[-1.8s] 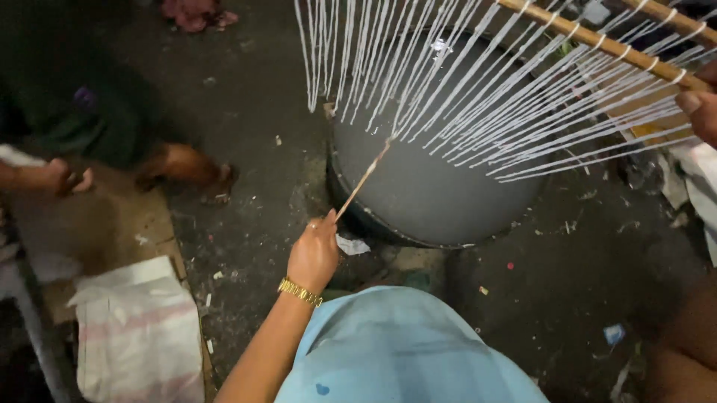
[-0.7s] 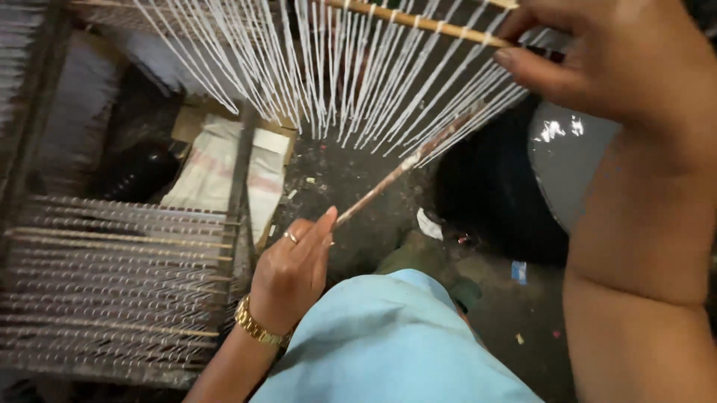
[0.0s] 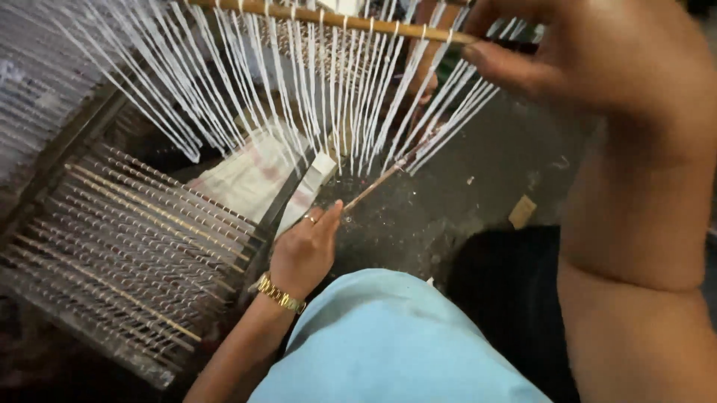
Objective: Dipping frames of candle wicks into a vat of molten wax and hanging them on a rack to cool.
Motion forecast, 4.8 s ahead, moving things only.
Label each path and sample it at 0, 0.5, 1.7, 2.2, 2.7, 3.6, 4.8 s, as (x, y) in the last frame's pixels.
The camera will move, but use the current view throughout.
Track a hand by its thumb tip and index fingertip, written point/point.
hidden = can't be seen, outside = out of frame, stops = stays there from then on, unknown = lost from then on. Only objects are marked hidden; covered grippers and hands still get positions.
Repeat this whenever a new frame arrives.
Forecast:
wax-coated wooden stick: (375, 185) (303, 230) hidden hidden hidden hidden hidden
bunch of wooden rods with white wicks: (319, 56) (245, 51) (179, 151) (181, 168) (176, 175) (175, 175) (192, 170)
left hand: (335, 224)/(340, 202) (282, 256)/(291, 250) (134, 331)/(140, 345) (129, 333)/(135, 346) (130, 333)/(135, 345) (131, 335)/(136, 348) (122, 345)/(130, 367)
right hand: (478, 54)/(480, 32) outside (255, 174)/(261, 168) (248, 200)/(252, 196) (244, 206)/(245, 201) (259, 194)/(256, 182) (268, 182)/(265, 168)

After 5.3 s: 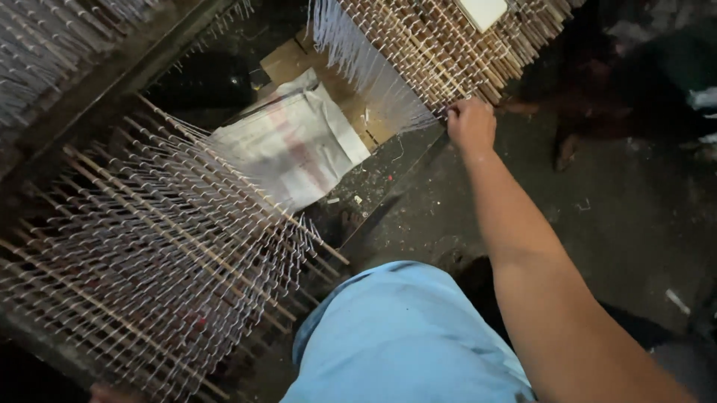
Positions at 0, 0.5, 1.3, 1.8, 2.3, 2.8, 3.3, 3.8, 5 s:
wax-coated wooden stick: hidden hidden hidden (36, 362) (190, 383) outside outside outside outside
bunch of wooden rods with white wicks: (387, 56) (378, 61) (369, 47) (368, 42) (424, 96) (476, 317) outside outside outside
right hand: (449, 111)/(451, 109) (437, 124)/(439, 126) (393, 108)/(398, 110) (397, 104)/(399, 106) (496, 164)/(503, 155) outside outside outside outside

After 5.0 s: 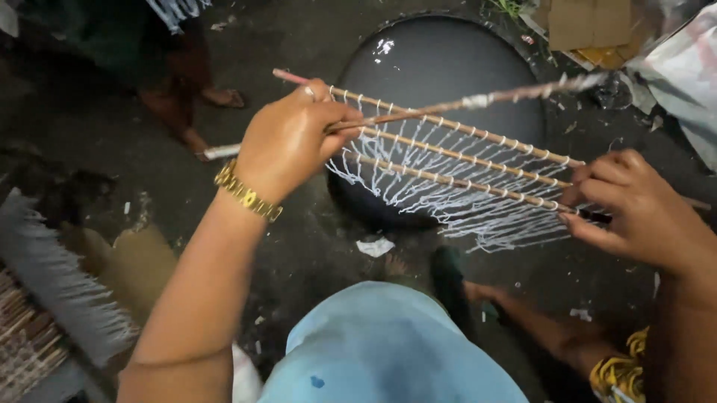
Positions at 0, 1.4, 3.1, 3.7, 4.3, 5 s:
wax-coated wooden stick: (414, 113) (296, 264) hidden (262, 294) (333, 164) (369, 135)
bunch of wooden rods with white wicks: (454, 166) (420, 155) (460, 73) (448, 87) (437, 107) (431, 117)
left hand: (353, 136)/(357, 124) (292, 297)/(287, 307) unknown
right hand: (566, 222)/(570, 207) (454, 215)/(456, 210) (538, 117)/(542, 110) (525, 135)/(527, 128) (503, 157)/(510, 151) (497, 163)/(506, 157)

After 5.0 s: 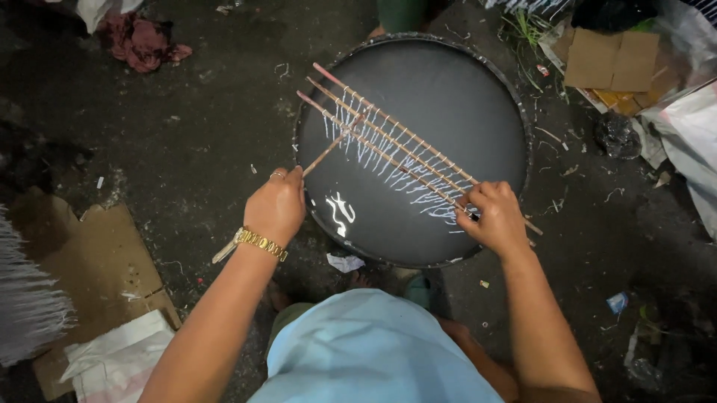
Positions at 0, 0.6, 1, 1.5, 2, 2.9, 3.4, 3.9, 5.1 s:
wax-coated wooden stick: (314, 165) (296, 182) (229, 240) (226, 296) (233, 283) (232, 289) (225, 280) (231, 188) (383, 238)
bunch of wooden rods with white wicks: (394, 151) (389, 150) (381, 143) (386, 145) (392, 147) (393, 153) (391, 149) (389, 153) (413, 108)
left hand: (299, 186)/(298, 172) (267, 223)/(270, 207) (219, 281)/(219, 269) (217, 330)/(218, 331) (221, 321)/(221, 314) (220, 327)/(220, 319) (216, 318)/(218, 315) (220, 244)/(224, 237) (324, 260)/(339, 243)
right hand: (455, 213)/(466, 209) (444, 215)/(452, 210) (438, 214)/(443, 210) (440, 213)/(442, 210) (438, 213)/(440, 209) (437, 213)/(440, 210) (435, 210)/(437, 208) (433, 216)/(437, 210) (505, 189)/(512, 177)

